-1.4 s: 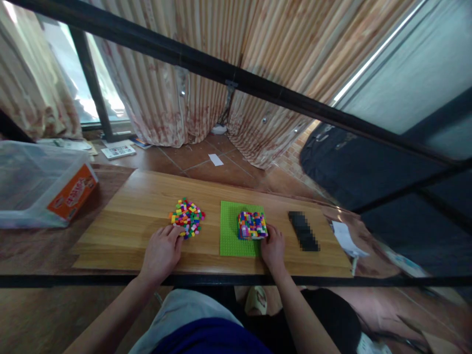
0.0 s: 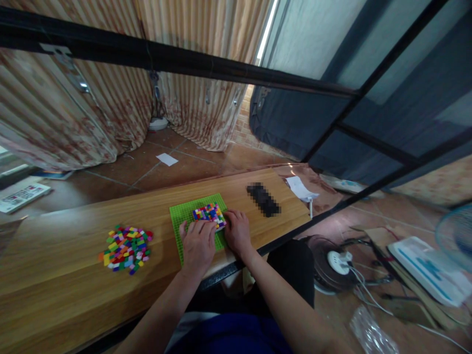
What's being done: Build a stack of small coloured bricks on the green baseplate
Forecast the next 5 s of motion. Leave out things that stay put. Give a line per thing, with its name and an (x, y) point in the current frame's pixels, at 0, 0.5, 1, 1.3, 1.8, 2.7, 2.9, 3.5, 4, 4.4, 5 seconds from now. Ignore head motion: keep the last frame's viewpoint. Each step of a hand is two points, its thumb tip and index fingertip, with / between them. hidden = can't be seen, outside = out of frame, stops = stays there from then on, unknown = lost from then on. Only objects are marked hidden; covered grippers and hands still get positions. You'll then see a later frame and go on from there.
green baseplate with brick stack: (200, 225) (200, 225) (200, 225) (200, 225) (200, 225) (212, 227) (207, 229) (185, 237) (186, 233) stops
left hand: (215, 228)/(218, 226) (218, 230)/(218, 229) (217, 226)/(216, 230) (217, 227)/(217, 231) (183, 255)/(188, 244) (130, 280)/(129, 271) (134, 276)/(131, 267) (133, 274)/(132, 264) stops
right hand: (226, 220)/(222, 215) (226, 220)/(223, 215) (227, 221)/(223, 215) (227, 222)/(223, 215) (229, 224)/(224, 217) (217, 206)/(219, 200) (209, 211)/(209, 202) (186, 222)/(173, 216) (136, 259)/(139, 258) (143, 258)/(141, 259) (206, 215)/(201, 213)

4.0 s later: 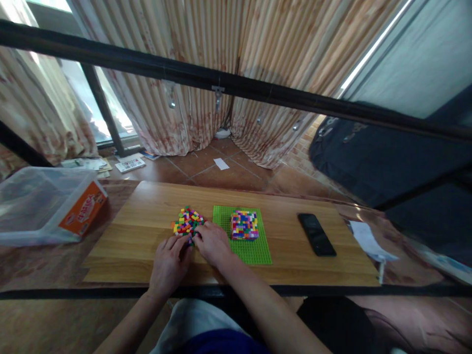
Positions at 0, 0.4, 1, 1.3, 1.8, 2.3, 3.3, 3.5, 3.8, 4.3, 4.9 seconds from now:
small pink brick: hidden hidden hidden hidden hidden hidden hidden hidden hidden (208, 239) (250, 223)
right hand: (194, 236)/(195, 236) (201, 238)/(198, 238) (259, 224)/(254, 220) (254, 222)/(251, 219) (252, 220)/(253, 215) (253, 219)/(254, 215) (207, 242)/(204, 244) (202, 241)/(202, 244) (200, 241)/(200, 243) (212, 241)/(206, 241) (253, 225)/(250, 224)

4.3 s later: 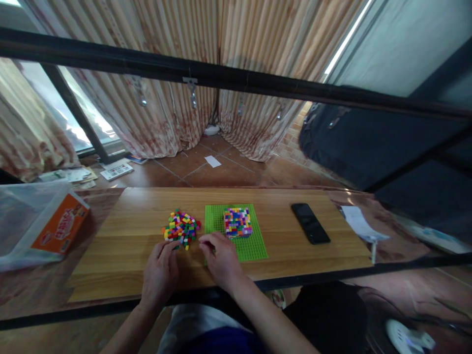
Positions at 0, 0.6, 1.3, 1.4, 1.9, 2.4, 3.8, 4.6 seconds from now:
small pink brick: (199, 242) (243, 220) (241, 216) (241, 215) (244, 212) (244, 213) hidden hidden
small green brick: hidden hidden hidden hidden hidden hidden (177, 249) (243, 226)
right hand: (203, 243)/(197, 244) (245, 222)/(242, 221) (244, 218)/(240, 216) (244, 218)/(241, 215) (247, 213)/(246, 209) (246, 214)/(244, 209) (181, 249)/(177, 249) (246, 226)/(242, 224)

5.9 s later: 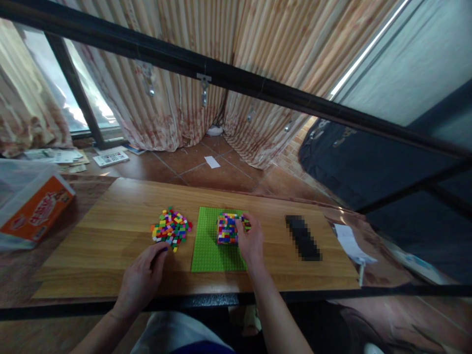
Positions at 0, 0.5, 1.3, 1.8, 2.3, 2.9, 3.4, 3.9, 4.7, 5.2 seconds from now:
small lilac brick: (168, 248) (171, 249) (227, 227) (235, 225) (230, 224) hidden hidden hidden hidden hidden
left hand: (166, 254)/(168, 247) (170, 256)/(170, 249) (226, 228)/(226, 227) (237, 224)/(237, 226) (231, 226)/(234, 223) (233, 217)/(229, 208) (236, 219)/(234, 211) (187, 243)/(190, 237) (187, 244)/(186, 246) (228, 227)/(230, 228)
right hand: (240, 220)/(242, 215) (239, 222)/(239, 216) (277, 238)/(272, 233) stops

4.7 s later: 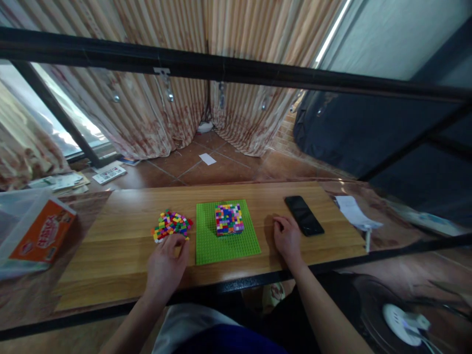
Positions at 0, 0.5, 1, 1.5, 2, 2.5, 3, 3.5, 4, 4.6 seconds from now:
left hand: (187, 240)/(186, 243) (223, 218)/(226, 219) (227, 215)/(228, 216) (223, 219)/(227, 214) (227, 223)/(230, 215) (226, 224)/(230, 215) (192, 234)/(195, 223) (178, 236)/(178, 226) (178, 234)/(178, 229) (181, 235)/(183, 228)

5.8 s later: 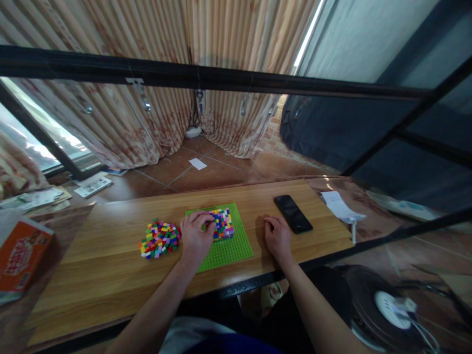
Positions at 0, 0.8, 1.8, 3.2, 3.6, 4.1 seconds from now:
small red brick: hidden hidden hidden (199, 230) (211, 222) (211, 221)
left hand: (212, 223)/(214, 221) (212, 227)/(217, 224) (168, 254)/(170, 248) (197, 231)/(202, 228) (210, 222)/(213, 220) (209, 222)/(210, 219)

